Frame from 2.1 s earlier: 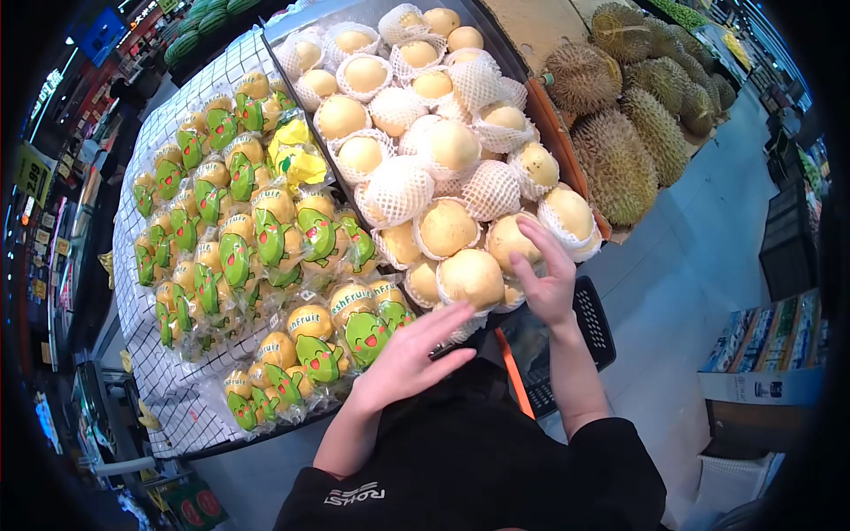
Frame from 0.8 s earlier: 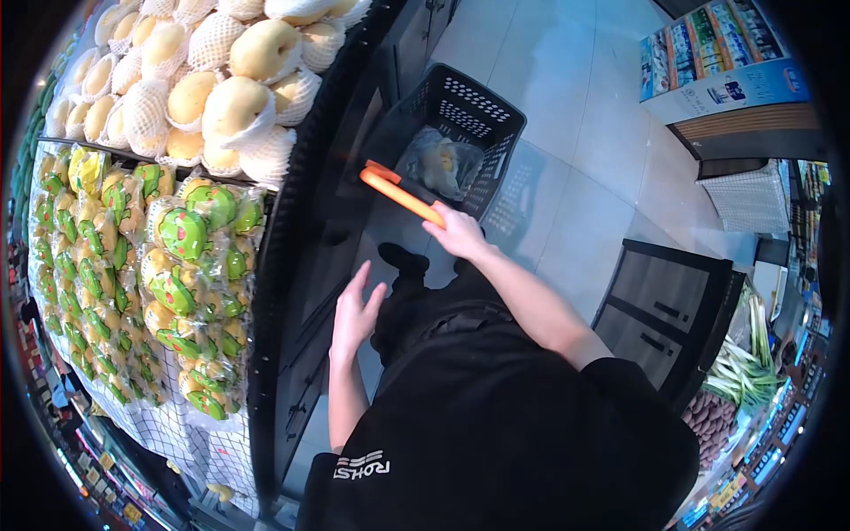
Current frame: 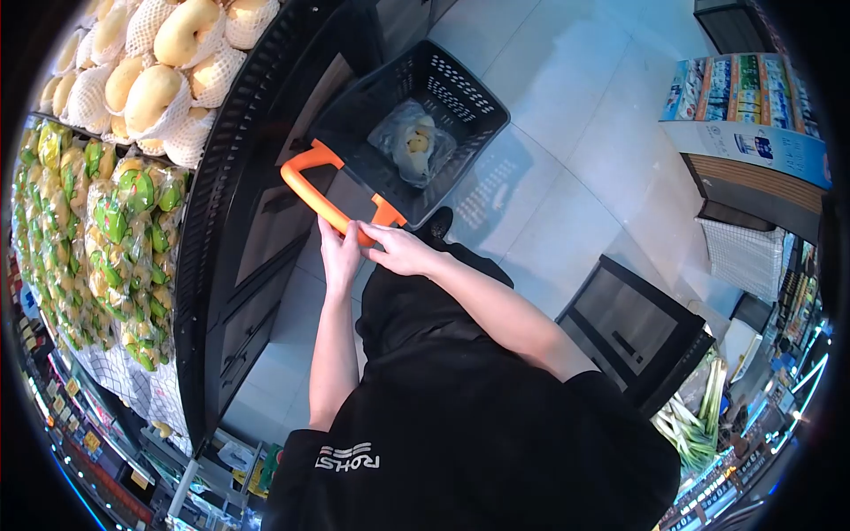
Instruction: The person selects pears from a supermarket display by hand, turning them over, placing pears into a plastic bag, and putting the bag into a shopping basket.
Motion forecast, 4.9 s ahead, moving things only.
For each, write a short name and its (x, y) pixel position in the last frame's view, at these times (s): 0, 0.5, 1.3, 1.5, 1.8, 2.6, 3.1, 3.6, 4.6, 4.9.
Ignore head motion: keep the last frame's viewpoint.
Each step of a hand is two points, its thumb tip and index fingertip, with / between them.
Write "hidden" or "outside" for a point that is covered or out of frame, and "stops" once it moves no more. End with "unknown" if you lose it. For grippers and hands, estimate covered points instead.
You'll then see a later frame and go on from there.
black shopping basket with orange handle: (409, 137) (398, 121) (407, 142) stops
pale pear in white foam net: hidden hidden hidden hidden hidden (419, 131) (428, 73) (448, 75) (448, 185) (443, 152)
left hand: (353, 223)/(326, 205) (338, 200)/(320, 194) (417, 145)/(414, 149) (410, 142)/(406, 150) (410, 140)/(407, 144) (402, 144)/(400, 147) (419, 102)/(408, 98) (402, 143)/(411, 126) (393, 218)/(426, 193) (422, 176)/(426, 169)
right hand: (366, 252)/(362, 218) (369, 235)/(361, 221) (429, 143)/(431, 147) (423, 150)/(426, 150) (410, 158)/(415, 153) (419, 149)/(420, 140) (432, 111)/(426, 83) (477, 141)/(433, 65) (466, 175)/(447, 168) (437, 170)/(433, 152)

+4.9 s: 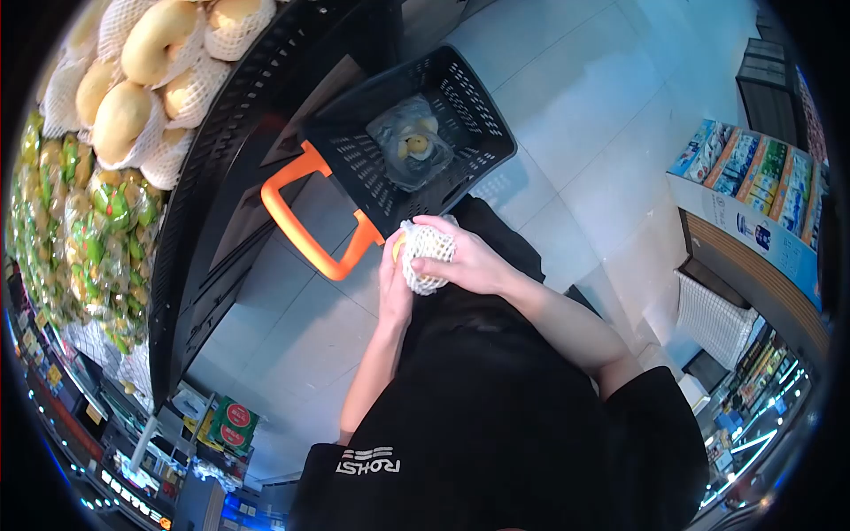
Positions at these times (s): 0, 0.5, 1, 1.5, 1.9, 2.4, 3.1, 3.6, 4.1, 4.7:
clear plastic bag of pears: (413, 143) (413, 143) (413, 143) (421, 137) (424, 132) (422, 126) (419, 126) (418, 136) (403, 131) (403, 131)
pale pear in white foam net: (424, 255) (454, 199) (460, 155) (421, 144) (420, 158) (421, 139) (421, 139) hidden hidden hidden
yellow pear in white foam net: hidden hidden hidden (409, 120) (409, 120) (409, 120) (410, 117) (416, 149) (419, 150) (363, 280)
left hand: (402, 245)/(409, 228) (421, 205)/(424, 199) (424, 158)/(438, 161) (404, 141)/(403, 146) (410, 134)/(413, 142) (404, 118)/(408, 123) (399, 123)/(403, 128) (389, 136)/(394, 140) (405, 143)/(400, 136) (318, 274)/(344, 242)
right hand: (415, 264)/(418, 223) (444, 219)/(437, 191) (448, 169)/(445, 158) (410, 152)/(420, 145) (415, 168)/(421, 157) (411, 140)/(409, 130) (405, 121)/(408, 119) (416, 155)/(411, 147) (419, 149)/(421, 145) (391, 288)/(375, 252)

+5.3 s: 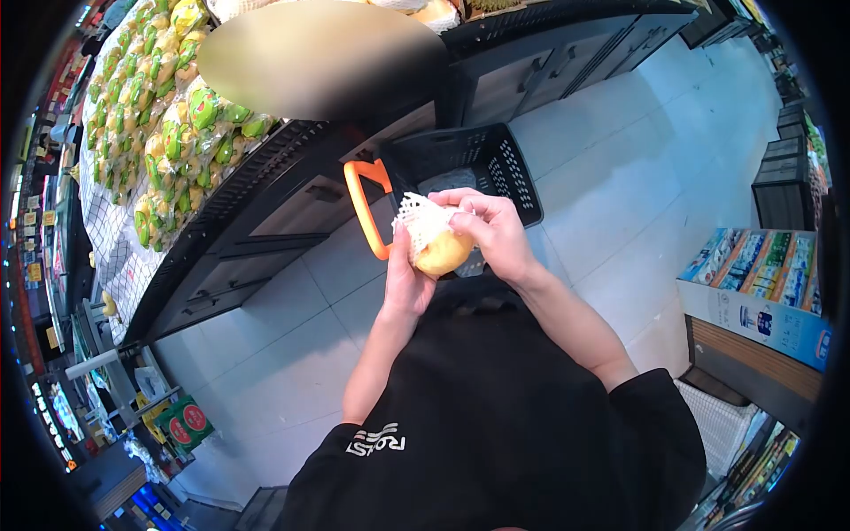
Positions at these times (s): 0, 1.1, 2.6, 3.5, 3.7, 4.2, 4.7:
yellow pear in white foam net: (434, 239) (394, 260) (474, 175) (500, 177) (502, 179) (511, 172) (462, 151)
left hand: (390, 222)/(423, 207) (352, 243)/(394, 222) (432, 163)/(461, 153) (465, 163)/(483, 157) (466, 165)/(484, 158) (477, 153)/(499, 149) (413, 155)/(440, 140)
right hand: (454, 216)/(446, 226) (422, 263)/(422, 230) (502, 179)/(489, 139) (494, 142)/(496, 136) (492, 146)/(484, 137) (509, 134)/(510, 129) (480, 168)/(484, 122)

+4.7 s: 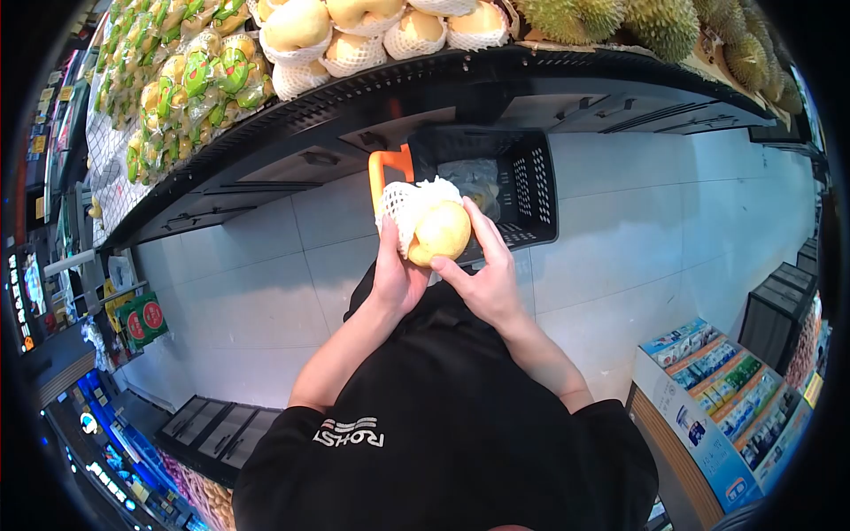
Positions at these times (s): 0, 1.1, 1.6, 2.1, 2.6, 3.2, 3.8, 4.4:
yellow pear in white foam net: (430, 224) (184, 225) (168, 214) (174, 150) outside outside outside outside
left hand: (376, 215)/(418, 195) (188, 244)/(207, 188) (171, 241)/(191, 181) (188, 185)/(190, 125) outside outside outside outside
right hand: (434, 260)/(468, 200) (191, 262)/(192, 189) (173, 238)/(174, 184) (179, 175)/(180, 111) outside outside outside outside

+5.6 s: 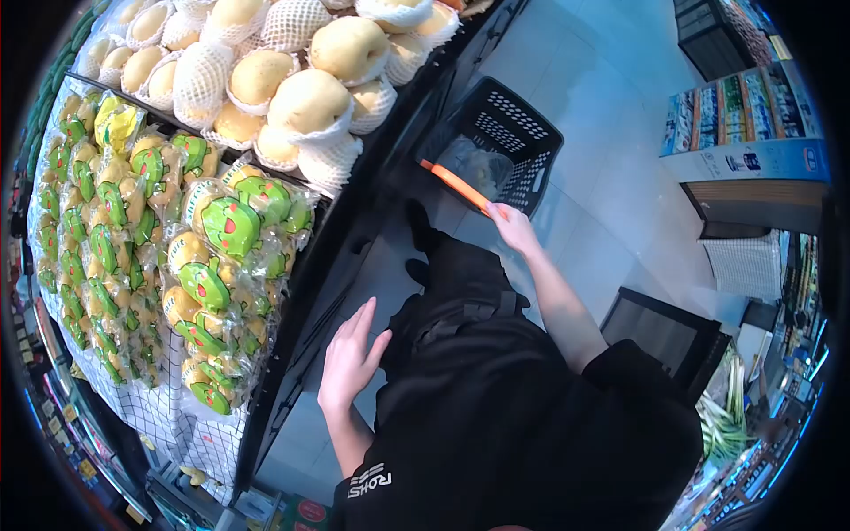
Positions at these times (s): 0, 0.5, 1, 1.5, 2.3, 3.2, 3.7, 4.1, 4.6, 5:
black shopping basket with orange handle: (489, 153) (488, 168) (478, 187) (466, 200) stops
clear plastic bag of pears: (474, 169) (474, 169) (474, 169) (474, 169) (469, 190) (465, 195) (467, 196) (469, 202) (471, 194) (463, 186)
left hand: (388, 335)/(371, 300) (415, 350)/(400, 320) (493, 259)/(475, 240) (518, 204)/(509, 203) (464, 206)/(459, 207) (456, 208)/(452, 199) (461, 210)/(453, 197) (458, 212)/(457, 205) (462, 218)/(458, 215) (463, 199)/(464, 198)
right hand: (487, 208)/(492, 206) (472, 226)/(477, 226) (476, 276)/(466, 251) (513, 219)/(508, 221) (470, 188)/(470, 185) (464, 192)/(463, 188) (466, 190)/(463, 181) (473, 193)/(472, 188) (478, 181)/(475, 177) (489, 193)/(490, 188)

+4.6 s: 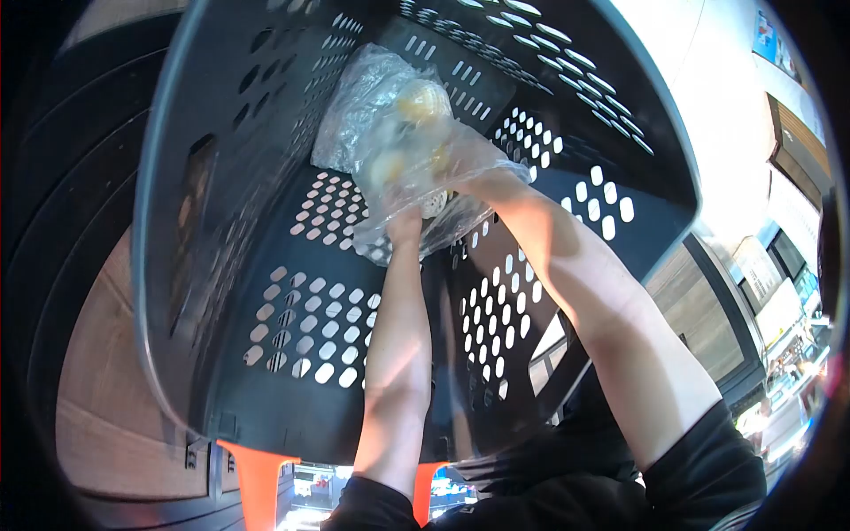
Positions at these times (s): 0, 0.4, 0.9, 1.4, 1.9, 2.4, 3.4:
clear plastic bag of pears: (418, 166) (395, 145) stops
pale pear in white foam net: hidden (431, 242) outside hidden hidden hidden outside
left hand: (414, 198)/(406, 187) (383, 248)/(391, 227) outside unknown
right hand: (422, 169)/(416, 142) (448, 274)/(457, 214) outside unknown

